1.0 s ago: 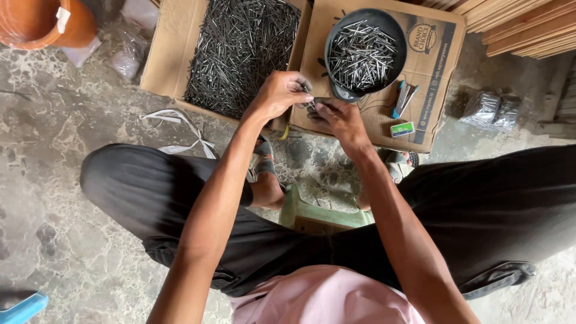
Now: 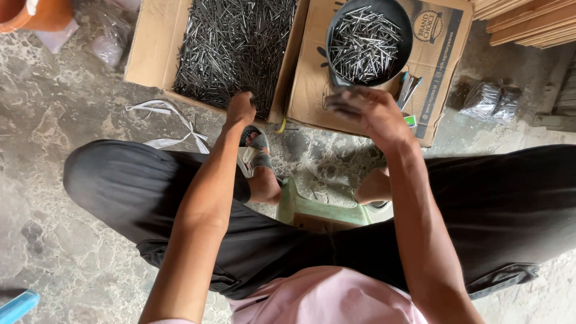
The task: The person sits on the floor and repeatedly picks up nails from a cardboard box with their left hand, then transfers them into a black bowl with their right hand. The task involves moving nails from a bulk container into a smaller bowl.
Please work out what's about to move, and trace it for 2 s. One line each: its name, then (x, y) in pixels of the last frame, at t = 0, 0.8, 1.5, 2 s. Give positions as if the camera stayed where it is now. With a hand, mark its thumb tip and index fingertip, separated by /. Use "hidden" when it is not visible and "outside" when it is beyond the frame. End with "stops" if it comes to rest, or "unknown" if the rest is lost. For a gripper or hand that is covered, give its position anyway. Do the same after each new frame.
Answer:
small bunch of steel nails: hidden hidden (295, 67) (333, 84)
left hand: (254, 105)/(253, 100) (262, 112)/(265, 111) (288, 82)/(292, 75) (331, 85)/(337, 79)
right hand: (343, 94)/(337, 91) (324, 125)/(314, 111) (332, 103)/(329, 86) (336, 94)/(334, 82)

